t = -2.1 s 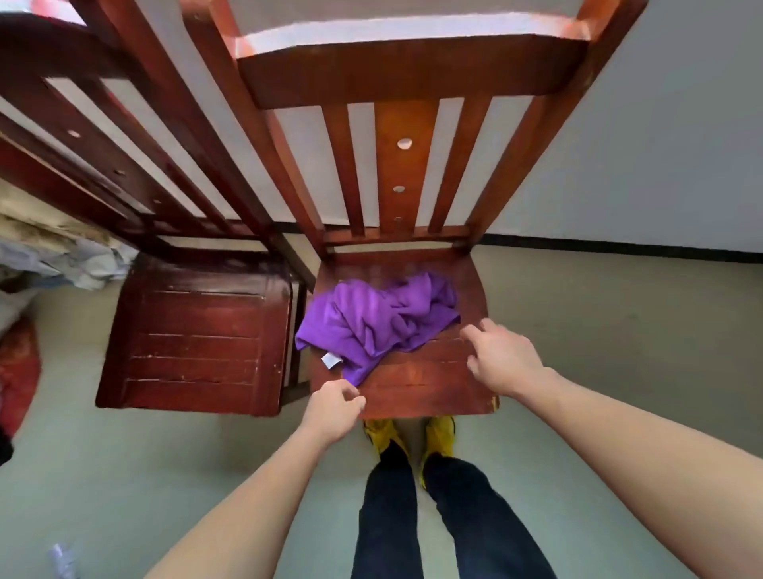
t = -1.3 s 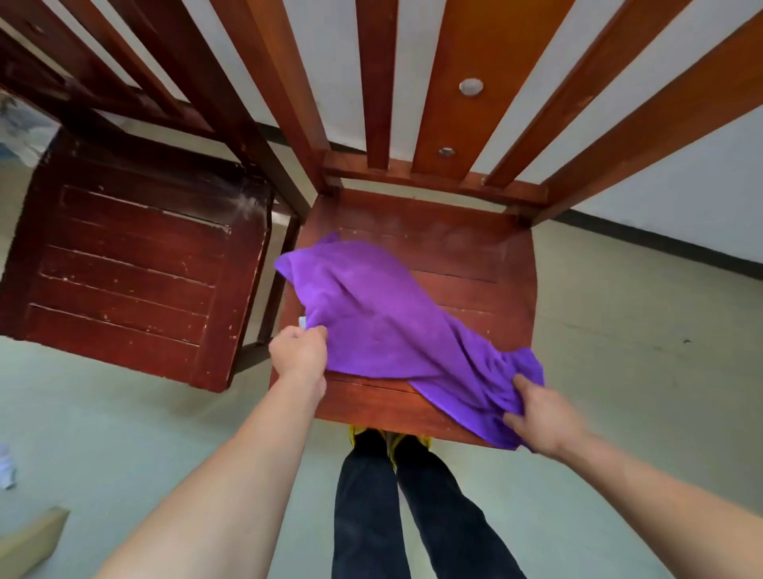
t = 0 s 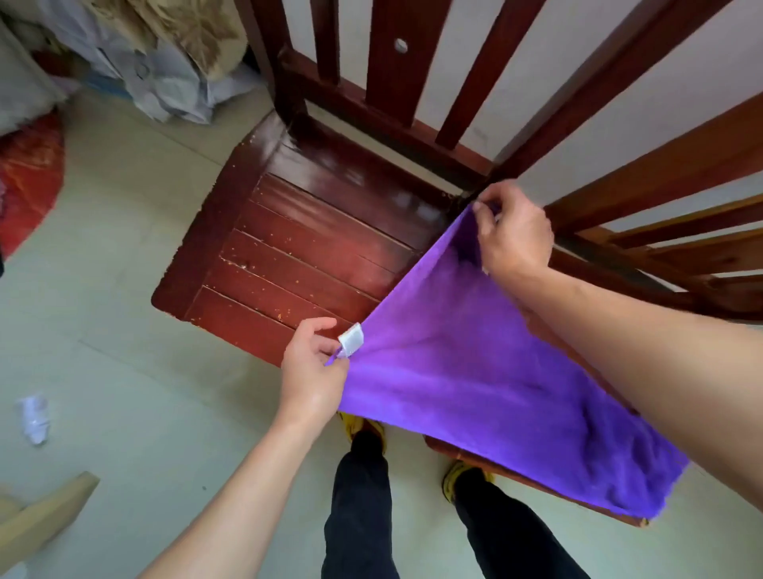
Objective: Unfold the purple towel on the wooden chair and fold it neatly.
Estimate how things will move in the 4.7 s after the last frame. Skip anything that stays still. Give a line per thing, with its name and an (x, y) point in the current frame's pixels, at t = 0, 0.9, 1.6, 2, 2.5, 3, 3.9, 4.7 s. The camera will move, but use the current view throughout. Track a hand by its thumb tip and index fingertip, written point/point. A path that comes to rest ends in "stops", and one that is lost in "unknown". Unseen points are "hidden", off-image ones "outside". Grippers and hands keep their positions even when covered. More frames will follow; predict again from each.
purple towel: (489, 376) (356, 307) (428, 323) (445, 342) (502, 351) (479, 353) (586, 333) (533, 345)
left hand: (343, 359)/(340, 328) (273, 283)/(272, 261) (501, 364)/(504, 346) (510, 407)/(499, 404) (518, 396)/(519, 383) (530, 398)/(535, 371) (586, 263)/(577, 252) (517, 409)/(513, 391)
right hand: (482, 202)/(482, 201) (419, 247)/(419, 219) (595, 433)/(607, 425) (609, 405)/(613, 406) (682, 446)/(678, 429) (612, 412)/(610, 408) (759, 349)/outside (707, 414)/(707, 428)

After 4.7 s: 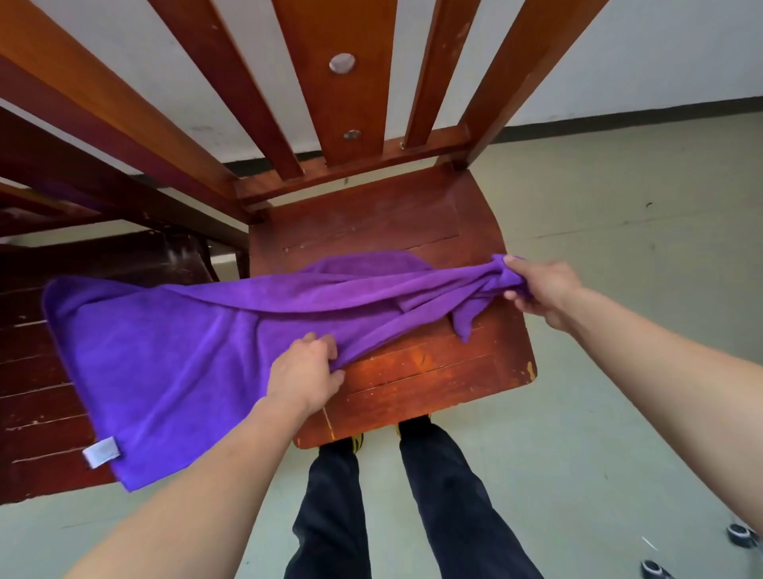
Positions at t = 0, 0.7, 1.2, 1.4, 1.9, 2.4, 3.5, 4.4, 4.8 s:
purple towel: (256, 334) (269, 352) (342, 317) (346, 315) (331, 331) (329, 351) (229, 348) (121, 390) (150, 370)
left hand: (340, 372)/(333, 356) (381, 303)/(381, 289) (333, 218)/(323, 216) (345, 231)/(334, 220) (385, 397)/(392, 388) (252, 308)/(256, 303) (118, 396)/(91, 407) (17, 467)/(10, 456) (108, 419)/(111, 400)
right hand: (502, 257)/(507, 270) (493, 320)/(517, 327) (522, 220)/(525, 224) (491, 228)/(507, 224) (538, 332)/(542, 325) (431, 284)/(430, 266) (144, 292)/(146, 287) (20, 314)/outside (247, 313)/(243, 291)

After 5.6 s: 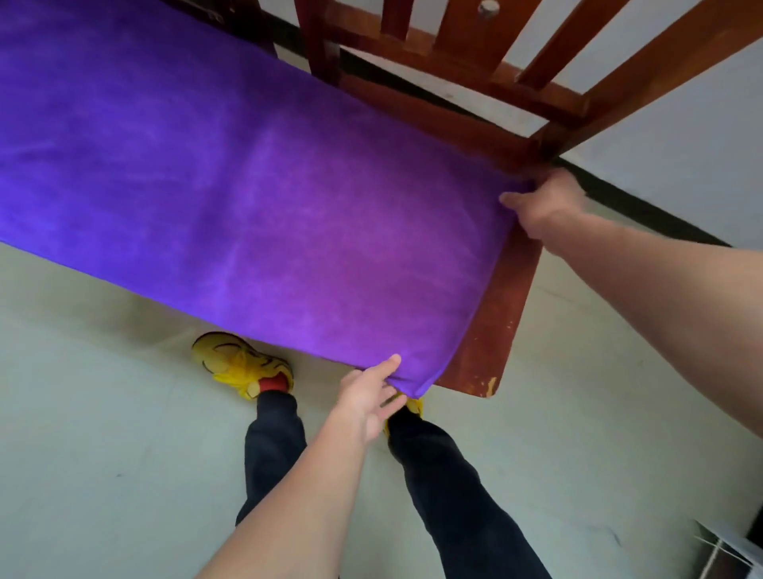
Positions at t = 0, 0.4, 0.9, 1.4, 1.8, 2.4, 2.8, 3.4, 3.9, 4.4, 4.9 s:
purple towel: (268, 185) (250, 180) outside outside outside (41, 114) outside (73, 115) (10, 96) (18, 104) (47, 121)
left hand: (404, 359)/(397, 361) (411, 393)/(408, 391) (122, 376)/(108, 374) outside outside outside (14, 173)/(9, 165) (137, 278)/(131, 291) (34, 252)/(34, 262) (66, 229)/(49, 238) (110, 284)/(95, 267)
right hand: (493, 194)/(518, 189) (524, 184)/(538, 187) outside outside outside outside (84, 71)/(59, 65) (250, 78)/(263, 50) outside/(150, 6) (154, 40)/(157, 22) (247, 66)/(250, 66)

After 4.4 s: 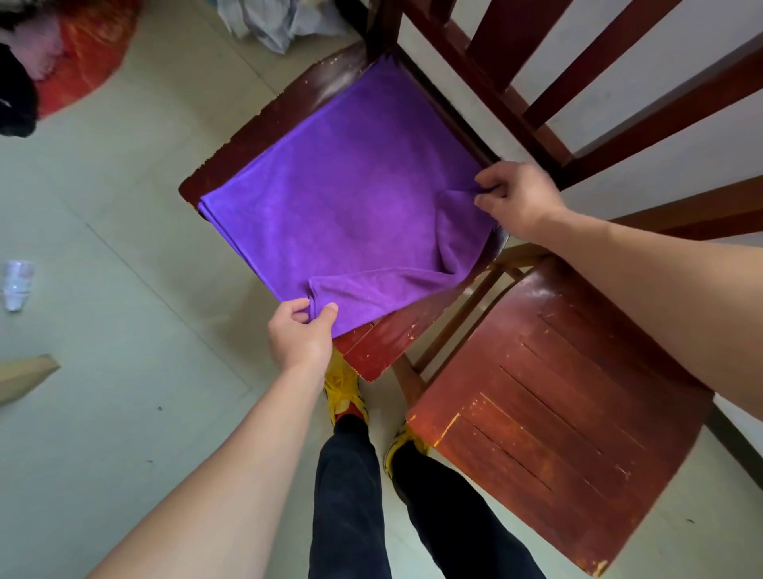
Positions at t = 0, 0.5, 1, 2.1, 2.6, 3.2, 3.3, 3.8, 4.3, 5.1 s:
purple towel: (352, 197) (370, 221) (385, 245) (373, 238) (355, 212) (353, 206) (348, 202) (363, 225) (347, 230) (354, 193)
left hand: (334, 302)/(314, 300) (346, 360)/(343, 343) (373, 392)/(371, 391) (298, 373)/(289, 366) (227, 269)/(227, 271) (270, 224)/(268, 217) (267, 217)/(265, 208) (263, 243)/(242, 227) (244, 258)/(225, 249) (323, 126)/(331, 130)
right hand: (476, 196)/(477, 178) (537, 243)/(536, 242) (554, 265)/(551, 268) (532, 167)/(555, 163) (434, 90)/(440, 89) (434, 108)/(425, 98) (429, 111)/(421, 105) (361, 310)/(358, 316) (298, 317)/(305, 333) (409, 225)/(412, 217)

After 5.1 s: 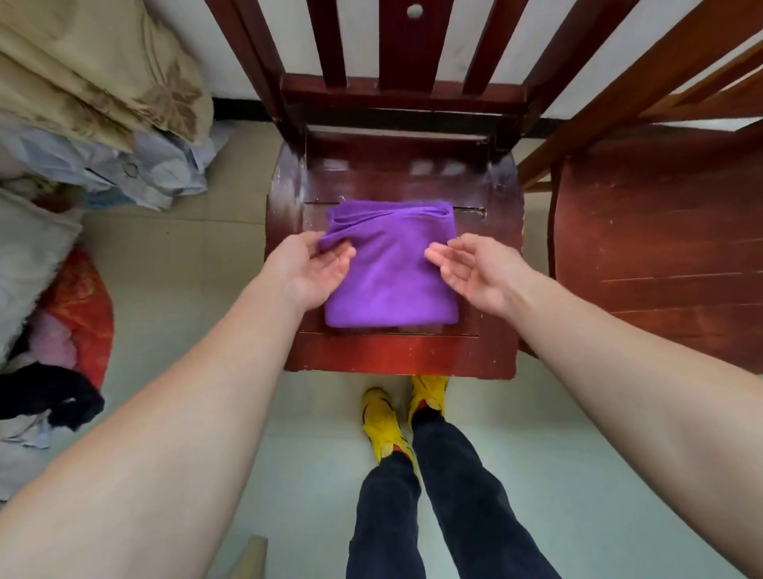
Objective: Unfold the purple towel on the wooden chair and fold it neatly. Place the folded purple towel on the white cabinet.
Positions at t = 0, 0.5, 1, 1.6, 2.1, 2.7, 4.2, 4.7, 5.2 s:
purple towel: (391, 265) (394, 258) (393, 256) (322, 275) (384, 257) (371, 249) (398, 333) outside hidden
left hand: (328, 240)/(338, 240) (363, 246)/(367, 221) (375, 225)/(381, 226) (261, 213)/(268, 218) (356, 248)/(381, 239) (384, 195)/(381, 216) (356, 306)/(386, 292) outside unknown
right hand: (448, 250)/(446, 243) (426, 232)/(423, 217) (414, 258)/(441, 251) (351, 280)/(356, 248) (405, 255)/(455, 241) (386, 301)/(373, 267) (418, 368)/(437, 338) outside unknown

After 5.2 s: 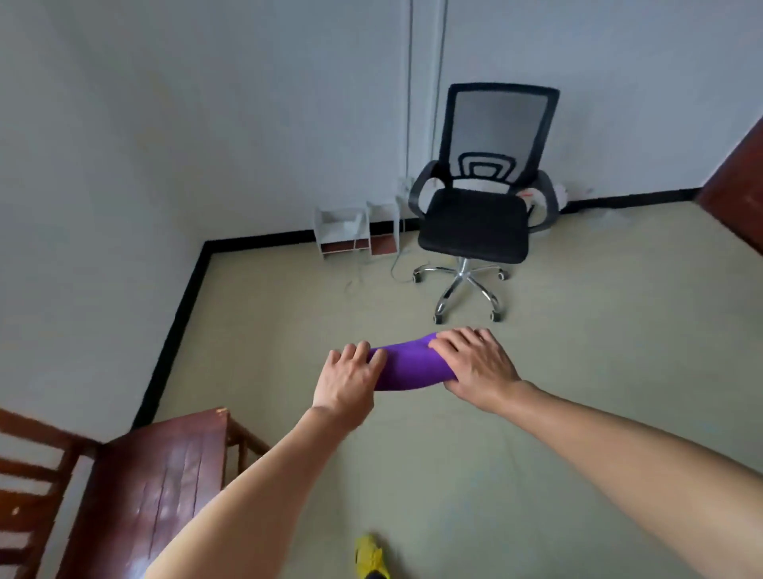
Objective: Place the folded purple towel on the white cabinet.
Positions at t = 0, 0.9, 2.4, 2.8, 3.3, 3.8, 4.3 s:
purple towel: (411, 364) outside outside outside outside outside outside
left hand: (350, 409)/(368, 376) outside outside outside outside outside outside
right hand: (457, 389)/(441, 357) outside outside outside outside outside outside

